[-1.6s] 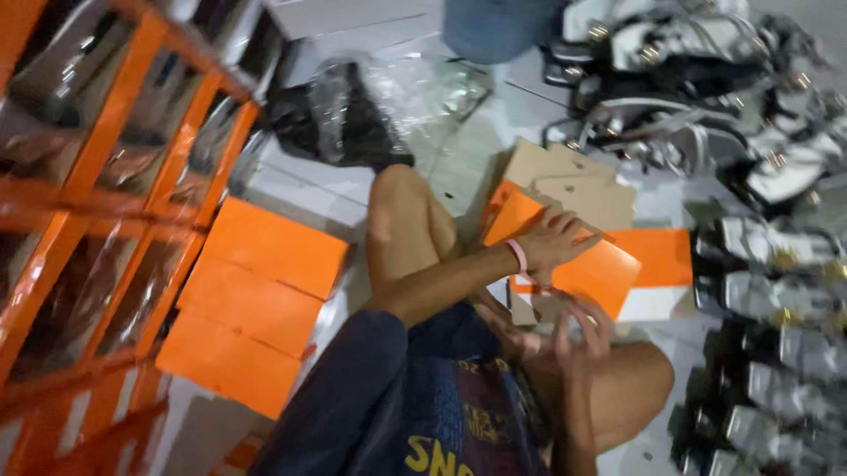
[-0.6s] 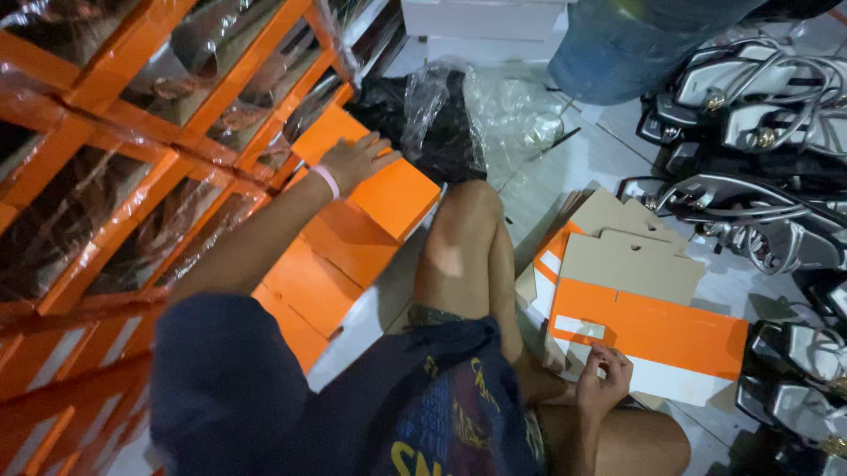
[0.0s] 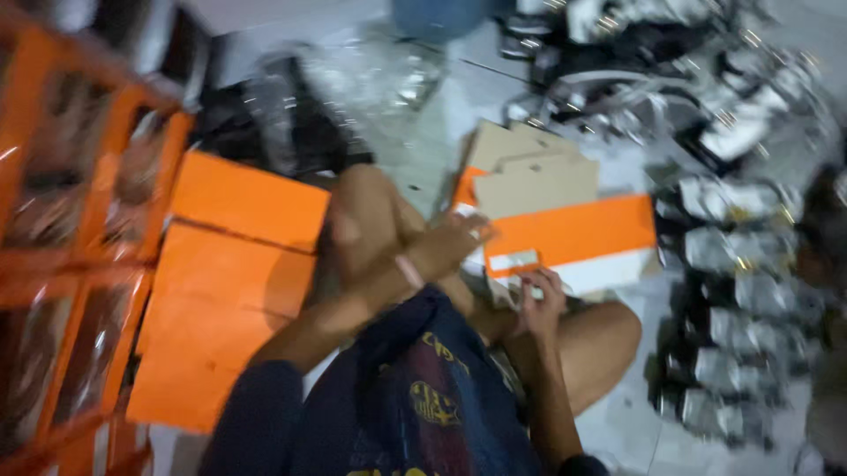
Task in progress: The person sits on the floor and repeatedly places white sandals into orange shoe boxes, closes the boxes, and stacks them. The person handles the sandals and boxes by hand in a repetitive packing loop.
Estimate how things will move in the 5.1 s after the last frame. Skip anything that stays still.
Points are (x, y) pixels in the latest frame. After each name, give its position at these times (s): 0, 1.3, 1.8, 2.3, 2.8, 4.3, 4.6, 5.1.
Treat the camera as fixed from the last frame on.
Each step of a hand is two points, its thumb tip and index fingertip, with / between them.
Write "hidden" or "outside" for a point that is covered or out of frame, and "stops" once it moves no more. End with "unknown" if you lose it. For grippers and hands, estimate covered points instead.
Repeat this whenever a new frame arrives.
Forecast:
orange shoe box: (569, 238) (575, 252) (570, 264) (566, 264) (566, 257) (568, 248) stops
white sandal with dark flower: hidden (728, 442) (728, 442) (728, 442) (728, 442) (589, 346) (592, 339) (634, 352)
white sandal with dark flower: hidden hidden hidden hidden hidden (562, 288) (545, 272) (549, 273)
left hand: (470, 238)/(485, 228) (529, 271)/(547, 246) (547, 261)/(553, 219) (546, 261)/(552, 237) (525, 185)/(529, 189) (586, 291)/(590, 251) (538, 264)/(536, 246) (505, 263)/(515, 238)
right hand: (527, 282)/(526, 276) (585, 276)/(605, 261) (599, 304)/(610, 293) (612, 288)/(646, 269) (601, 318)/(631, 311) (638, 398)/(630, 378) (649, 387)/(638, 367) (660, 410)/(657, 398)

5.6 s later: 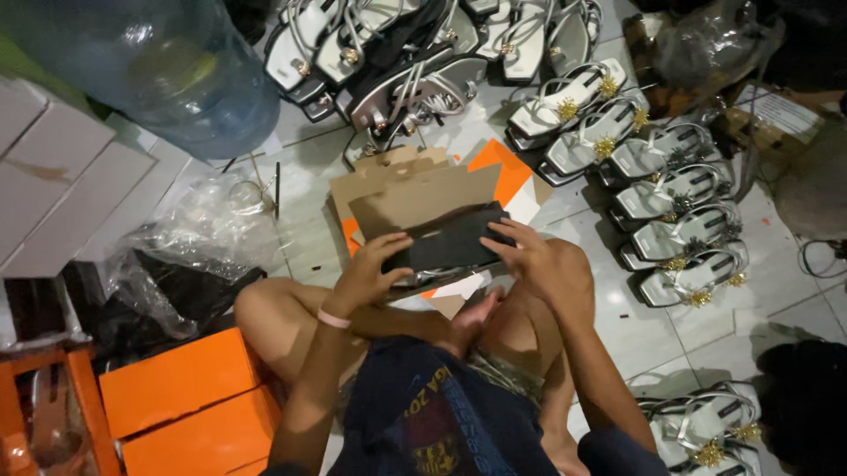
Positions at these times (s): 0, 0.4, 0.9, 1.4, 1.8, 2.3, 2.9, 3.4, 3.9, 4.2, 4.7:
left hand: (408, 273)/(410, 241) (397, 263)/(405, 241) (380, 275)/(370, 242) (398, 274)/(384, 251) (403, 267)/(380, 254) (401, 268)/(373, 228) (417, 283)/(419, 267) (410, 270)/(414, 259) (404, 266)/(412, 251) (412, 267)/(415, 252) (430, 263)/(422, 249)
right hand: (512, 262)/(486, 243) (487, 252)/(477, 239) (513, 240)/(511, 208) (492, 252)/(491, 209) (471, 251)/(483, 204) (396, 189)/(380, 146) (471, 266)/(448, 245) (470, 261)/(452, 246) (469, 259)/(449, 242) (467, 265)/(448, 247) (448, 262)/(464, 253)

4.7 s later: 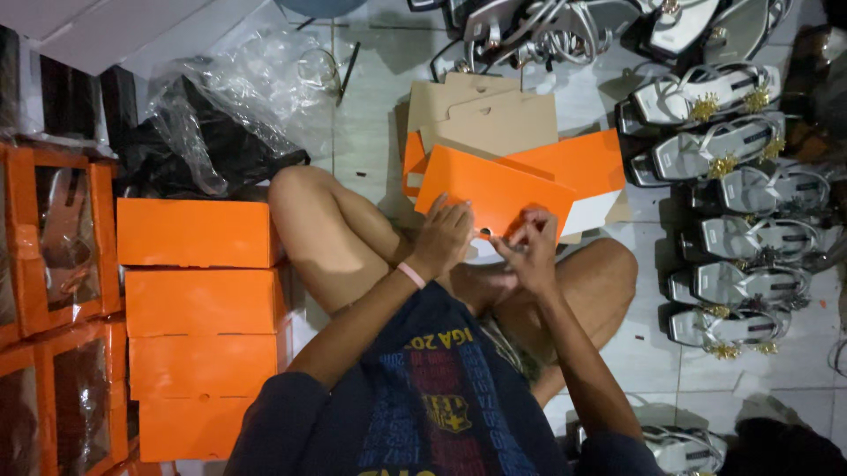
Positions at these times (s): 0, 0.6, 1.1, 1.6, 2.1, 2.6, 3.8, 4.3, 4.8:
orange shoe box: (495, 196) (492, 199) (491, 196) (456, 185) (162, 430) (181, 436) hidden hidden hidden
orange shoe box: (572, 164) (572, 164) (572, 164) (572, 164) (572, 164) (572, 164) (556, 173) (497, 195) (519, 188)
left hand: (474, 234)/(472, 216) (472, 234)/(477, 229) (475, 237)/(478, 228) (448, 206)/(488, 147) (169, 430)/(191, 382) (184, 444)/(203, 405) (520, 248)/(538, 241) (435, 164)/(428, 134) (458, 166)/(440, 116)
right hand: (494, 241)/(514, 239) (487, 244)/(504, 226) (499, 241)/(497, 224) (618, 244)/(621, 239) (571, 160)/(574, 161) (530, 181)/(531, 186) (560, 270)/(566, 257) (509, 230)/(534, 227) (524, 197)/(545, 214)

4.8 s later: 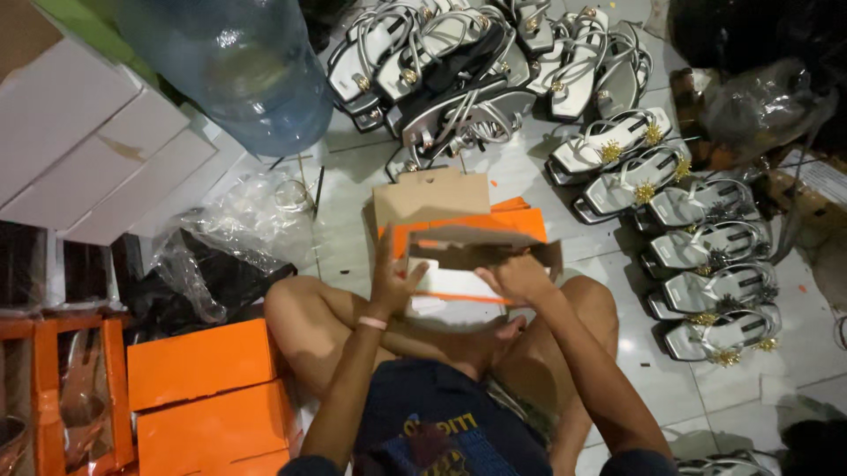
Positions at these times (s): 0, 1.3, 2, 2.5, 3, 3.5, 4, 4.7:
white sandal with dark flower: (715, 288) (715, 288) (715, 288) (715, 288) (744, 295) (579, 315) (572, 305) (474, 287)
white sandal with dark flower: hidden hidden hidden hidden (747, 307) (543, 247) (459, 264) (453, 295)
left hand: (417, 262)/(392, 227) (451, 267)/(439, 257) (400, 217)/(410, 207) (392, 235)/(389, 227) (366, 289)/(376, 287) (459, 275)/(476, 249) (409, 260)/(405, 243) (445, 289)/(449, 260)
right hand: (480, 273)/(503, 281) (522, 276)/(551, 248) (527, 305)/(547, 286) (617, 299)/(630, 289) (714, 299)/(705, 289) (622, 362)/(619, 338) (618, 341)/(610, 325) (536, 300)/(522, 275)

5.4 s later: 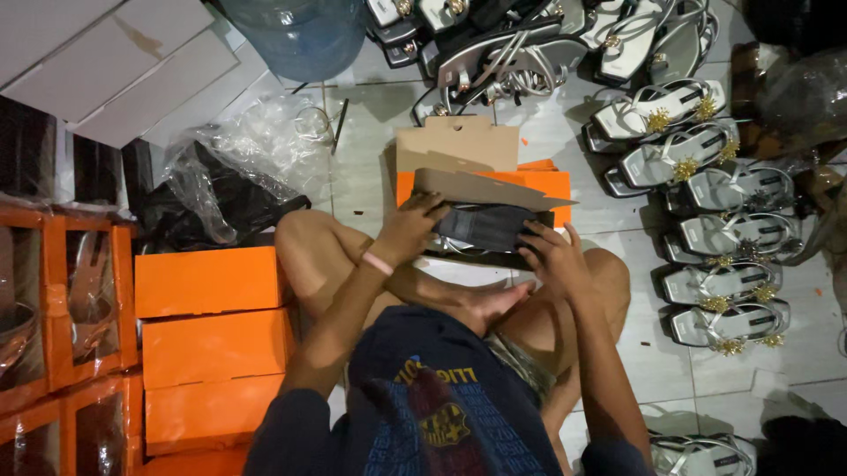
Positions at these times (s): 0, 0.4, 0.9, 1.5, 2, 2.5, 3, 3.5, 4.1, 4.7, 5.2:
orange shoe box: (199, 465) (199, 465) (199, 465) (199, 465) (199, 465) (199, 465) (199, 465) (199, 465) (199, 465) (199, 465) outside
orange shoe box: (483, 218) (480, 217) (479, 222) (478, 224) (472, 231) (480, 230) (477, 233) (478, 239) (477, 232) (410, 226) (202, 398)
white sandal with dark flower: (483, 225) (466, 208) (466, 208) (466, 208) (466, 208) hidden hidden hidden hidden hidden hidden
left hand: (432, 230)/(441, 204) (410, 240)/(412, 206) (431, 243)/(420, 223) (436, 247)/(417, 226) (434, 244)/(413, 217) (451, 266)/(456, 253) (442, 268)/(454, 254) (464, 279)/(458, 276) (466, 270)/(463, 263) (136, 337)/(132, 336) outside
right hand: (527, 250)/(525, 234) (546, 255)/(556, 213) (527, 255)/(540, 214) (495, 239)/(525, 209) (467, 228)/(458, 191) (507, 274)/(491, 244) (505, 277)/(484, 254) (483, 286)/(487, 277) (482, 272)/(484, 256) (425, 255)/(405, 193) (238, 420)/(197, 371)

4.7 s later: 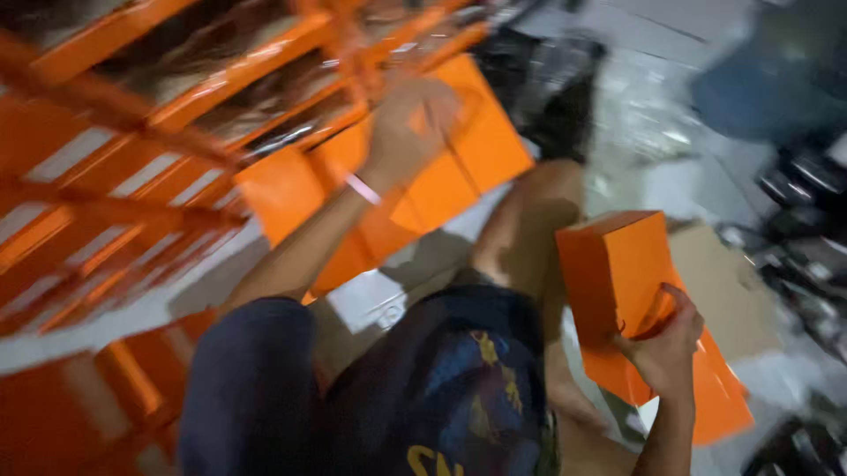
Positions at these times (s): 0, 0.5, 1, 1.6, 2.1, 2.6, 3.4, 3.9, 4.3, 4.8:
orange shoe box: (625, 301) (366, 181) (366, 184) (357, 177) stops
orange shoe box: (712, 377) (712, 377) (712, 377) (712, 377) (653, 344) (652, 342) (618, 347) (638, 350) (633, 348) (623, 346)
left hand: (442, 115)/(438, 111) (273, 204)/(280, 194) (280, 208)/(289, 198) (255, 188)/(231, 181) (584, 338)/(591, 345) (605, 336)/(607, 347) (608, 286)/(643, 272) (635, 314)/(664, 315) (641, 323)/(683, 305) (635, 329)/(656, 312)
right hand: (603, 330)/(666, 284) (370, 227)/(394, 168) (385, 267)/(385, 216) (401, 257)/(397, 213) (565, 398)/(577, 389) (549, 375)/(563, 366) (624, 360)/(620, 378) (663, 396)/(676, 403) (644, 399)/(669, 395) (654, 389)/(701, 418)

